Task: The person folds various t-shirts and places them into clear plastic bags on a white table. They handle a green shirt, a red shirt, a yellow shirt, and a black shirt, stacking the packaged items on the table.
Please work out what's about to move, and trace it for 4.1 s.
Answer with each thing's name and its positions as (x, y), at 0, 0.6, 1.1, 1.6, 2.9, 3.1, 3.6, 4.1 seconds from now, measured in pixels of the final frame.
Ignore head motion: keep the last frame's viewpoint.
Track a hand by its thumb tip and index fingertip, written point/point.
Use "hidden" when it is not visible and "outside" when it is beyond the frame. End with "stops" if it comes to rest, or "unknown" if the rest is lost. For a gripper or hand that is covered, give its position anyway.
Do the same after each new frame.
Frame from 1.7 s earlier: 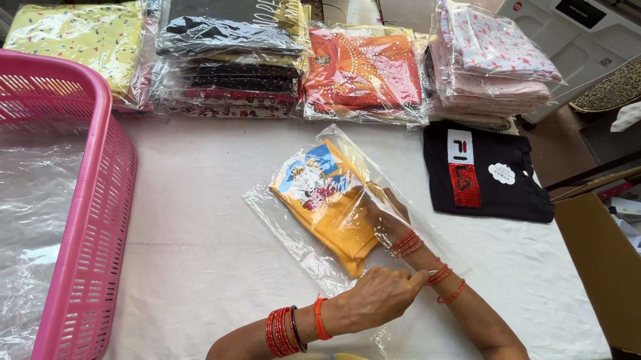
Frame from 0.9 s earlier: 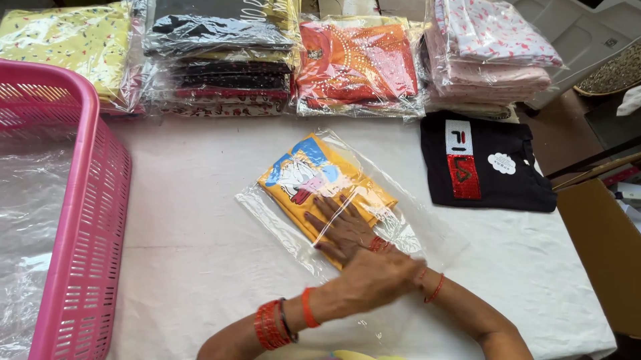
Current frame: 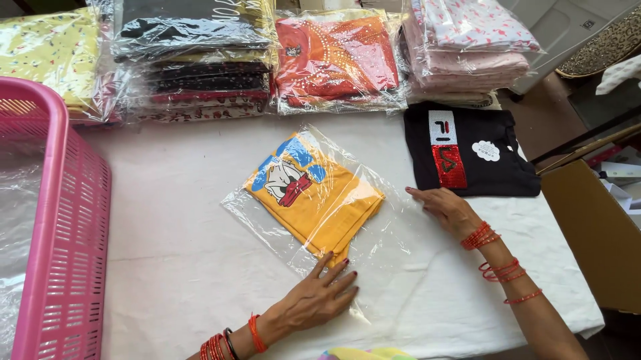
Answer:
yellow cartoon t-shirt: (314, 195) (298, 191) (298, 194) (298, 194) (331, 209) (340, 208) (359, 22) (348, 29)
clear plastic bag with yellow shirt: (322, 210) (301, 213) (294, 201) (294, 200) (332, 214) (338, 213) (354, 27) (345, 39)
left hand: (342, 317)/(352, 289) (266, 294)/(274, 284) (254, 250)/(256, 252) (331, 253)/(322, 221) (278, 206)/(280, 195) (283, 211)/(276, 185) (295, 45)/(268, 14) (288, 36)/(297, 33)
right hand: (424, 209)/(407, 189) (380, 246)/(363, 240) (369, 214)/(373, 216) (364, 213)/(368, 205) (387, 214)/(388, 192) (393, 213)/(397, 185) (417, 41)/(441, 1) (397, 33)/(404, 14)

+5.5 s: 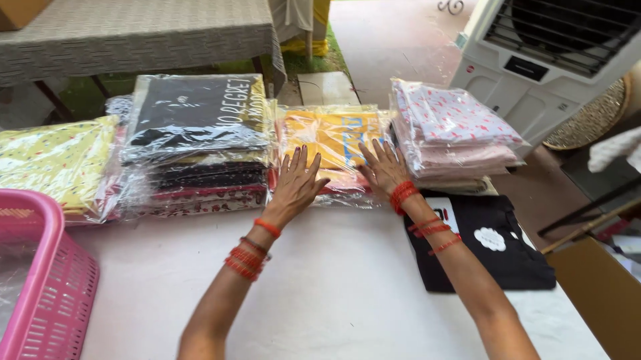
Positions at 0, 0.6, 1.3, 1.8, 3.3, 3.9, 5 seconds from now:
black FILA t-shirt: (479, 242) (479, 242) (463, 242) (464, 235) outside (370, 319) (377, 314)
left hand: (327, 180)/(316, 154) (222, 205)/(223, 186) (296, 322)/(279, 309) (387, 299)/(378, 284) (346, 290)/(355, 285) (318, 331)/(300, 306) (339, 338)/(332, 323)
right hand: (360, 168)/(364, 146) (402, 273)/(411, 233) (416, 263)/(417, 224) (440, 259)/(435, 234) (440, 282)/(432, 266) (431, 321)/(427, 291) (437, 328)/(440, 307)

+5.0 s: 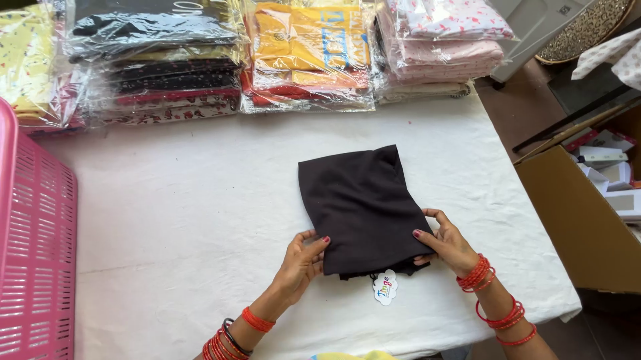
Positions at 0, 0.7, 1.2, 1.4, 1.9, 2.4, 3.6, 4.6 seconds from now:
left hand: (326, 240)/(319, 230) (337, 248)/(333, 218) (342, 247)/(329, 229) (337, 250)/(326, 239) (352, 263)/(345, 240) (318, 274)/(310, 272) (330, 163)/(312, 157) (308, 268)/(303, 259)
right hand: (417, 229)/(420, 213) (368, 253)/(368, 223) (364, 247)/(373, 232) (386, 223)/(389, 218) (385, 223)/(389, 209) (348, 273)/(343, 255) (397, 158)/(402, 154) (330, 279)/(321, 261)

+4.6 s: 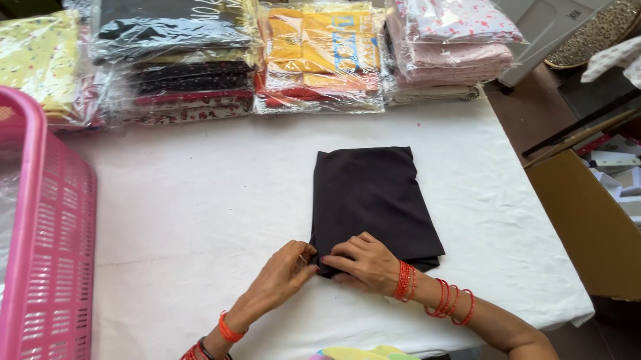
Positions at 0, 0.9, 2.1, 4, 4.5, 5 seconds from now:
empty clear plastic bag: hidden hidden hidden hidden (269, 193) (255, 201)
left hand: (316, 267)/(311, 258) (316, 275)/(318, 272) outside unknown
right hand: (338, 277)/(329, 259) (338, 276)/(329, 261) (396, 224)/(392, 200) (407, 207)/(409, 189) (328, 192)/(329, 153) (295, 175)/(282, 151)

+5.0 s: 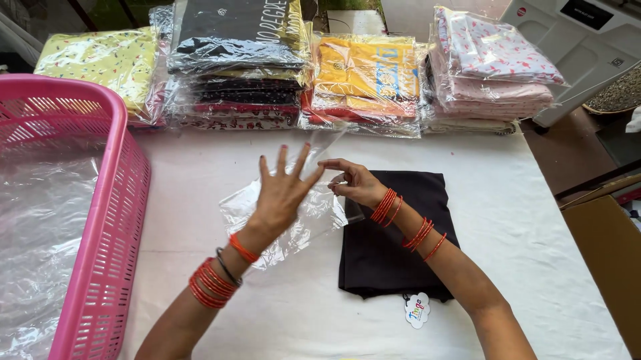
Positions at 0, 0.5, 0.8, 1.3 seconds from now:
empty clear plastic bag: (292, 208) (291, 212) (266, 217) (255, 199)
left hand: (297, 189)/(321, 164) (198, 167)/(199, 163) (223, 180)/(229, 148) (292, 216)/(303, 188)
right hand: (331, 188)/(321, 164) (349, 186)/(342, 170) (340, 182)/(337, 174) (352, 164)/(348, 157)

